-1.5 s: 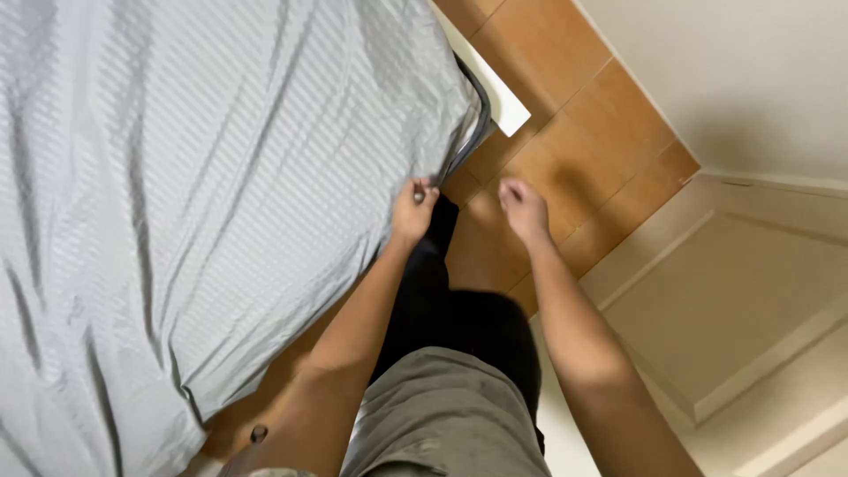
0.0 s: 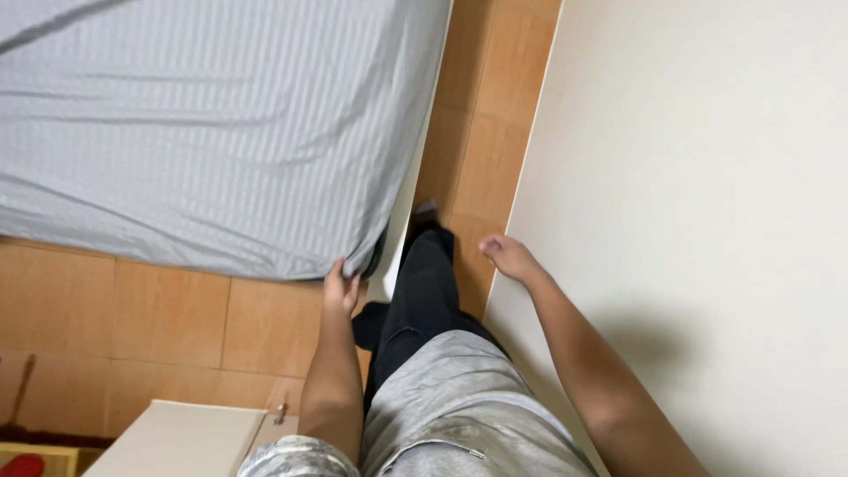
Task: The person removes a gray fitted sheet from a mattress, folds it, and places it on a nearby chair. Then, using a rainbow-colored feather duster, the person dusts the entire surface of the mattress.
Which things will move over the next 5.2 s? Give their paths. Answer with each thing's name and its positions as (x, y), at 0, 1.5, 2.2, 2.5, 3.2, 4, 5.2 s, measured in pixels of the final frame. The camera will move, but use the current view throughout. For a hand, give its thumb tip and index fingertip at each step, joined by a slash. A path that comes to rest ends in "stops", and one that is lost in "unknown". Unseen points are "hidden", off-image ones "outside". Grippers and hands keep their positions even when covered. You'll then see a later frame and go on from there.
gray striped fitted sheet: (219, 133) outside outside outside outside (414, 36) (354, 156)
left hand: (339, 257)/(345, 250) outside outside outside (422, 22)/(416, 23) (404, 126)/(405, 118) (333, 275)/(348, 274)
right hand: (480, 243)/(483, 246) outside outside outside outside (424, 128)/(414, 123) (455, 72)/(447, 61)

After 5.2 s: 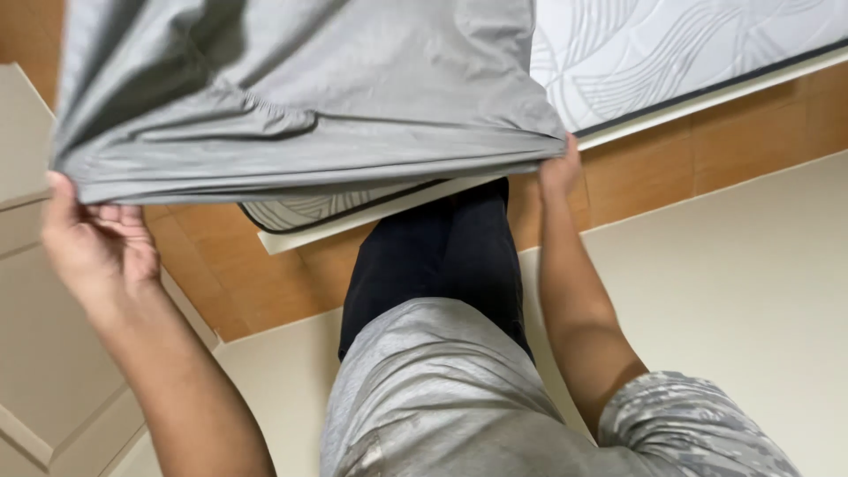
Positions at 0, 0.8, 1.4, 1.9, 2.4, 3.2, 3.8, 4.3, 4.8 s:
gray striped fitted sheet: (311, 93) (381, 56) (413, 40) outside (380, 45) outside (641, 43) outside (770, 33)
left hand: (55, 177)/(78, 196) (122, 165)/(143, 149) (296, 214)/(312, 223) outside (318, 259)/(327, 268) (376, 247)/(386, 233) (559, 241)/(559, 244) (658, 216)/(660, 215) (683, 213)/(679, 222)
right hand: (553, 149)/(561, 130) (801, 126)/(806, 114) (609, 215)/(597, 213) outside (666, 191)/(655, 190) outside outside outside outside

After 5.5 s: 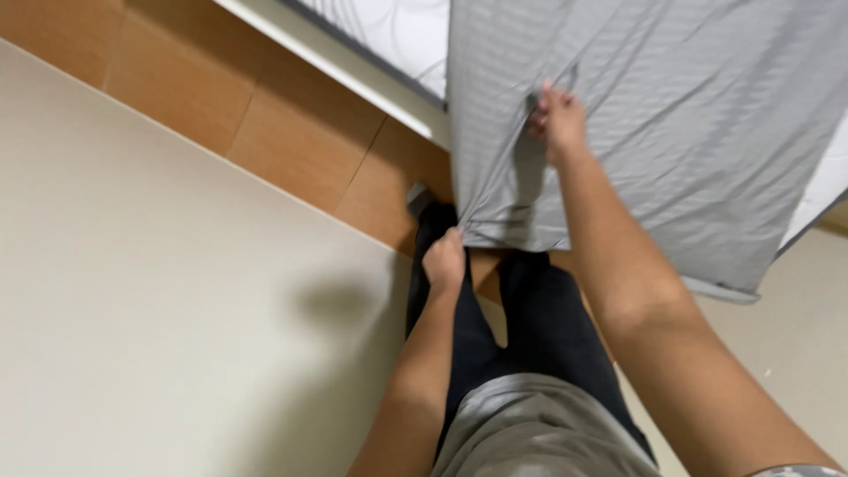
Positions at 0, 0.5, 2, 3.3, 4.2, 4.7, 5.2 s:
gray striped fitted sheet: (643, 133) (609, 112) (726, 56) (669, 75) outside outside outside
left hand: (460, 232)/(455, 242) (450, 227)/(445, 232) (505, 119)/(501, 117) outside outside outside outside
right hand: (547, 84)/(548, 97) (574, 20)/(568, 35) (614, 337)/(596, 279) (541, 301)/(533, 299) (417, 274)/(406, 274) (346, 230)/(357, 230) outside

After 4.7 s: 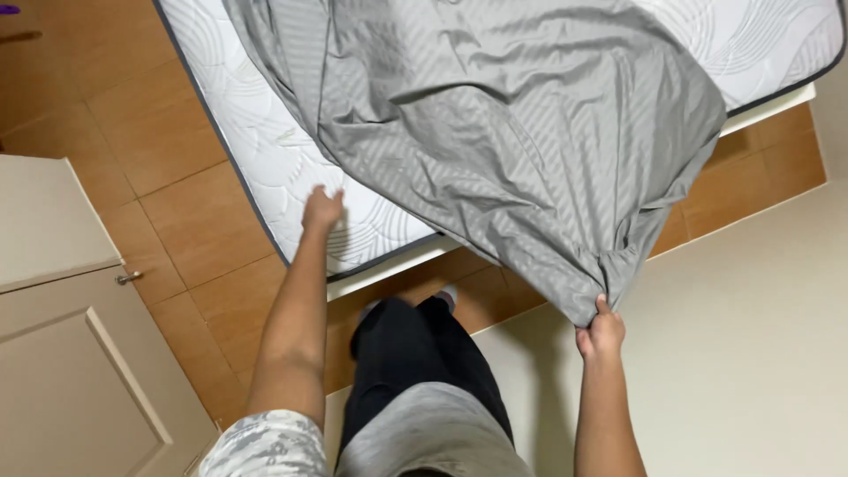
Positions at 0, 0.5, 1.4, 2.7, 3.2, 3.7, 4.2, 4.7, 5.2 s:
gray striped fitted sheet: (497, 119) (394, 96) (379, 38) hidden (324, 71) (316, 80) (294, 21) outside outside
left hand: (342, 191)/(321, 186) (164, 402)/(168, 414) outside outside outside outside outside outside outside
right hand: (600, 288)/(599, 284) (467, 103)/(477, 84) (367, 109)/(378, 109) unknown

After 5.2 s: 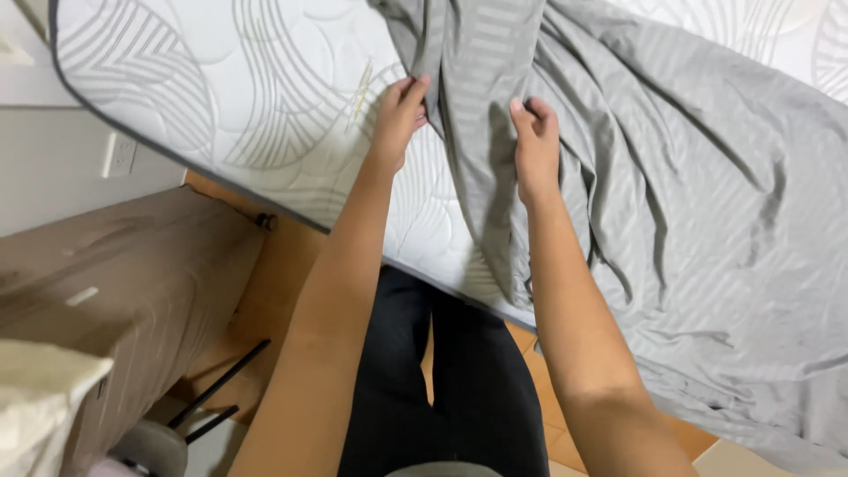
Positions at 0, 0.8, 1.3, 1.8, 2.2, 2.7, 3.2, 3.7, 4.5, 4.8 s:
gray striped fitted sheet: (649, 199) (516, 85) (517, 100) (537, 152) (507, 157) (515, 182) (469, 183) (455, 165) (398, 134) (421, 123)
left hand: (424, 88)/(422, 86) (446, 316)/(468, 318) (421, 138)/(425, 96) (280, 62)/(302, 85) (274, 91)/(290, 106) (249, 111)/(267, 111) (219, 173)/(247, 183) (185, 179)/(171, 184) unknown
right hand: (514, 110)/(528, 104) outside unknown

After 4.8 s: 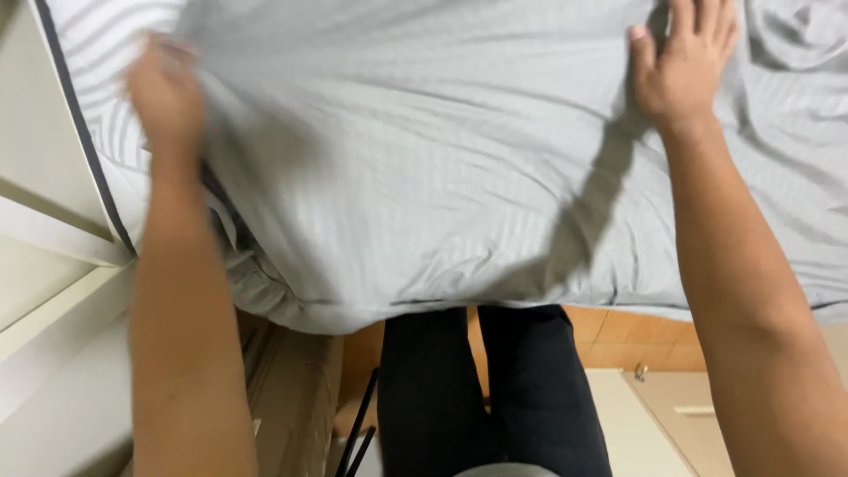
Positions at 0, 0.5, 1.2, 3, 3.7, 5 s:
gray striped fitted sheet: (477, 152) (515, 160) (627, 74) (750, 165) outside (835, 250)
left hand: (181, 59)/(152, 42) (289, 193)/(255, 160) (566, 193)/(538, 155) outside/(840, 183) outside outside
right hand: (643, 35)/outside (669, 178)/(708, 156) (708, 274)/(712, 266) outside outside outside

